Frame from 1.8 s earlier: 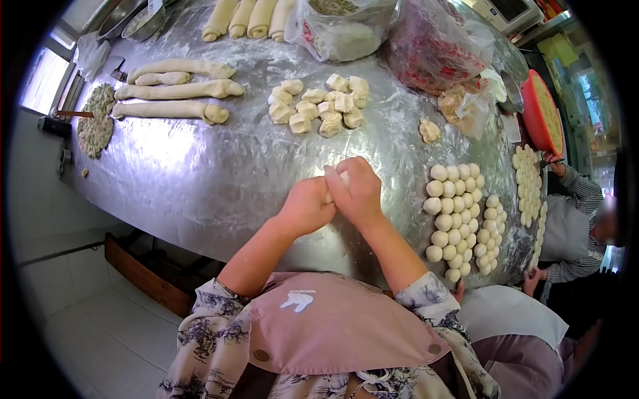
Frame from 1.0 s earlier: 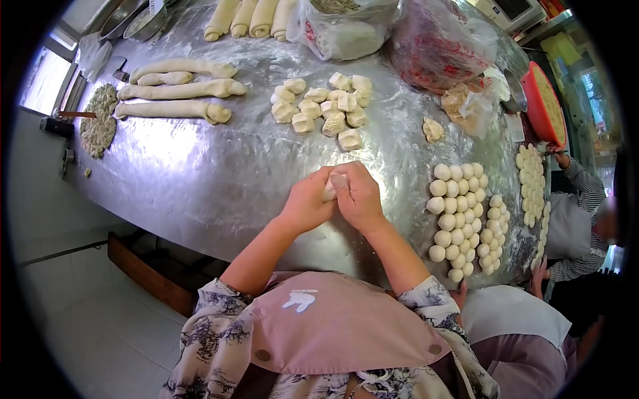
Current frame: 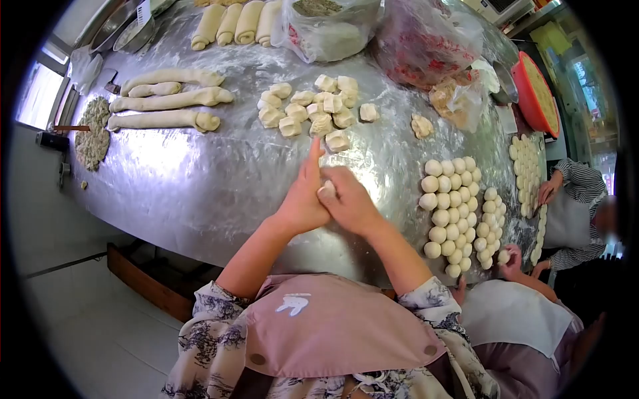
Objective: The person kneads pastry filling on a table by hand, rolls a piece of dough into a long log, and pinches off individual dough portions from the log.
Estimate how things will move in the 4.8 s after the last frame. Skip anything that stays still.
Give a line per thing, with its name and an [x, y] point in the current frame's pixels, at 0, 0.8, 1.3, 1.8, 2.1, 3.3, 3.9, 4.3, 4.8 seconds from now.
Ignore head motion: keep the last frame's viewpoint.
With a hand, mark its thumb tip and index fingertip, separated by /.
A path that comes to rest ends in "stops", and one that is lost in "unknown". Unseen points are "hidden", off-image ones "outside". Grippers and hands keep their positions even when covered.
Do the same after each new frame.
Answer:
long dough log: [163, 120] [163, 120] [163, 120] [163, 120] [163, 120] [163, 120] [154, 119] [149, 142] [302, 216]
short dough stub: [326, 189] [330, 197] [338, 193] [336, 189] [334, 202] [335, 194] [379, 161] [408, 140] [408, 140]
small dough portion: hidden [344, 190] [365, 125] stops
small dough portion: hidden hidden hidden hidden [340, 194] [311, 152] stops
left hand: [334, 199]/[314, 141] [342, 208]/[339, 199] [353, 206]/[347, 180] [338, 207]/[345, 189] [337, 212]/[341, 207] [332, 217]/[324, 170] [212, 125]/[204, 107] [187, 147]/[182, 158] [390, 245]/[393, 210]
right hand: [325, 186]/[325, 168] [328, 187]/[339, 184] [367, 137]/[380, 123] [332, 182]/[340, 179] [320, 201]/[336, 187] [327, 187]/[328, 176] [379, 160]/[381, 151] [382, 177]/[383, 169] [436, 194]/[425, 186]

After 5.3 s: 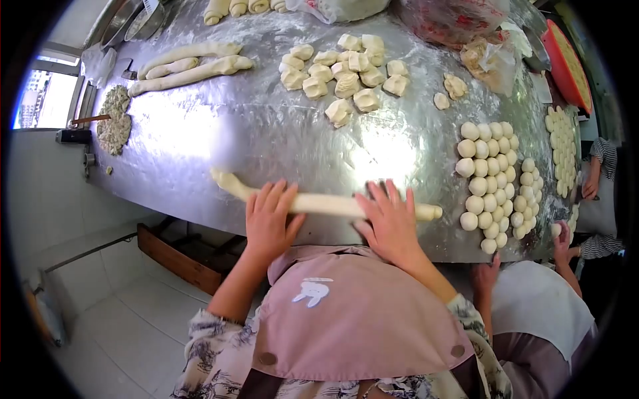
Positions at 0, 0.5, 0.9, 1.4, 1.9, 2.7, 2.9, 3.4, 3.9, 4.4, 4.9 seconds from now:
long dough log: [324, 204] [317, 181] [317, 169] [310, 179] [309, 180] [309, 180] [305, 179] [289, 183] [276, 181] stops
small dough portion: hidden hidden hidden hidden hidden [402, 174] [405, 150] [384, 104] stops
small dough portion: hidden hidden hidden hidden hidden hidden hidden hidden [374, 159] [385, 74] [385, 76]
left hand: [300, 212]/[291, 181] [267, 176]/[250, 152] [243, 170]/[228, 147] [213, 174]/[193, 171] [394, 207]/[404, 172] [393, 187]/[390, 179] [393, 194]/[390, 185] [373, 172]/[351, 109] [367, 176]/[368, 168] [372, 169]/[343, 107] [360, 167]/[362, 148]
right hand: [359, 221]/[363, 188] [391, 187]/[408, 162] [407, 176]/[419, 154] [385, 206]/[402, 188] [395, 210]/[410, 188] [386, 163]/[398, 160] [393, 138]/[406, 140] [365, 167]/[365, 148] [355, 150]/[370, 147] [374, 111]/[381, 89] [353, 149]/[362, 140]

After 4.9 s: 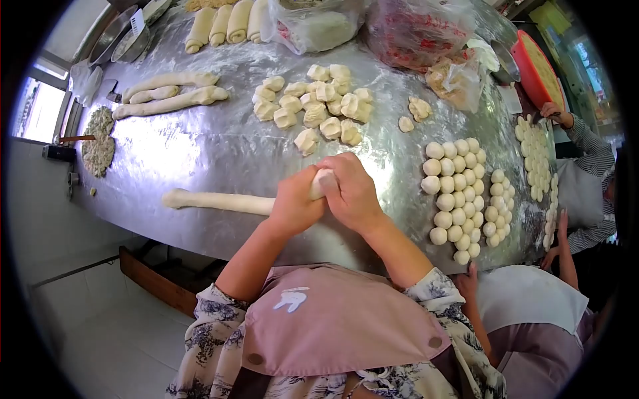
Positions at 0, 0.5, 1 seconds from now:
small dough portion: [324, 181] [341, 135] [303, 140]
left hand: [326, 192]/[327, 175] [353, 220]/[347, 202] [317, 197]/[302, 154]
right hand: [317, 177]/[325, 167] [328, 137]/[342, 125] [301, 186]/[308, 177]

